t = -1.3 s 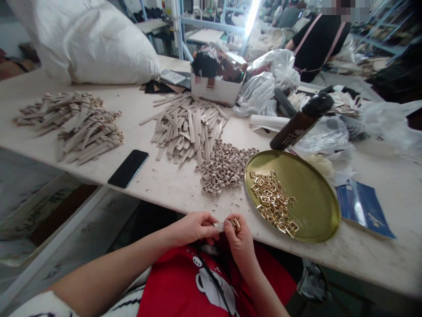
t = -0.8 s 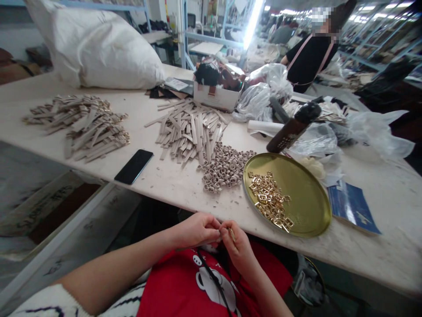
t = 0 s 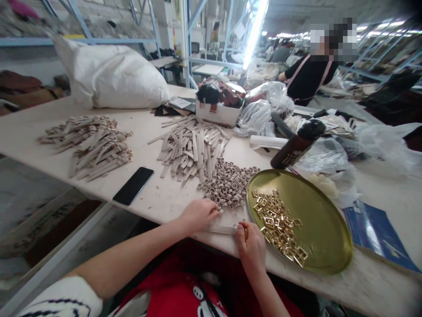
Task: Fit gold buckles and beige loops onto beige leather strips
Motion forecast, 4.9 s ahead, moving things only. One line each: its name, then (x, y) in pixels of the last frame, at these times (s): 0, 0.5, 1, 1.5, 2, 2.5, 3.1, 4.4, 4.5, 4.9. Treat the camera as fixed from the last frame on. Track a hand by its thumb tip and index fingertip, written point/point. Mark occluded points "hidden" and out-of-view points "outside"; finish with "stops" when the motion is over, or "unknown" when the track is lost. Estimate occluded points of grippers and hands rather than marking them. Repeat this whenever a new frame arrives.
beige leather strip with gold buckle: (226, 230) (221, 226) (210, 230) hidden hidden hidden (226, 233) stops
beige leather strip: hidden hidden (172, 240) (186, 265) (212, 231) (223, 227) (202, 235) (211, 230) (212, 231) (216, 230)
small beige loop: hidden hidden hidden (223, 211) (223, 225) (222, 227) hidden hidden hidden hidden
gold buckle: hidden hidden hidden hidden hidden hidden hidden (230, 238) (230, 238) (235, 230)
left hand: (218, 212)/(217, 213) (200, 174)/(199, 169) (192, 210)/(189, 211) (209, 243)/(213, 237) (222, 228)/(218, 240) (225, 227)/(228, 222) (220, 223)/(217, 227) (228, 232)/(228, 235) (228, 232)/(229, 235) (225, 232)/(223, 241)
right hand: (241, 229)/(240, 227) (240, 230)/(240, 225) (227, 220)/(223, 216) (224, 214)/(224, 211) (226, 223)/(222, 226) (235, 224)/(230, 229) (249, 216)/(246, 215) (228, 250)/(229, 225) (228, 248)/(229, 225) (238, 232)/(237, 227)

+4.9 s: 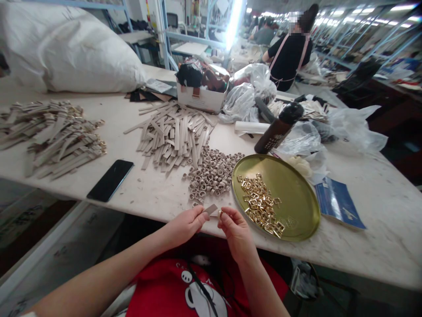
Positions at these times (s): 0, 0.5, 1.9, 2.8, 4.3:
beige leather strip: (201, 217) (207, 232) (210, 221) (208, 233) (203, 216)
gold buckle: (220, 214) (213, 230) (210, 221) (206, 236) (240, 177)
left hand: (210, 218)/(209, 226) (212, 230)/(209, 241) (211, 228)/(211, 231) (210, 237)/(204, 242) (207, 215)/(203, 221)
right hand: (222, 216)/(222, 211) (217, 227)/(216, 224) (215, 223)/(214, 223) (214, 233)/(210, 236) (242, 179)/(241, 179)

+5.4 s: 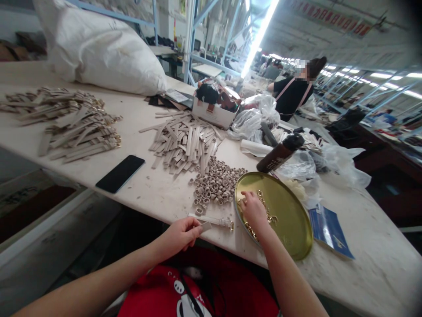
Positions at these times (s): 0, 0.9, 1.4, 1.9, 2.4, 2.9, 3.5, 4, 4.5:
beige leather strip: (199, 229) (210, 212) (210, 225) (210, 226) (206, 220) (211, 233) (207, 240) (206, 241) (205, 264)
gold buckle: hidden (221, 212) (218, 225) (212, 225) (207, 220) (210, 231) (224, 237) (222, 242) (220, 263)
left hand: (205, 228)/(199, 234) (213, 211)/(211, 218) (209, 226)/(206, 234) (211, 225)/(208, 234) (209, 227)/(208, 220) (211, 231)/(204, 230) (209, 246)/(203, 243) (210, 245)/(206, 245) (212, 264)/(205, 261)
right hand: (242, 200)/(239, 195) (223, 212)/(223, 212) (221, 225)/(219, 226) (216, 224)/(215, 222) (214, 221)/(209, 221) (224, 231)/(213, 230) (216, 237)/(216, 240) (214, 239)/(213, 239) (210, 263)/(208, 264)

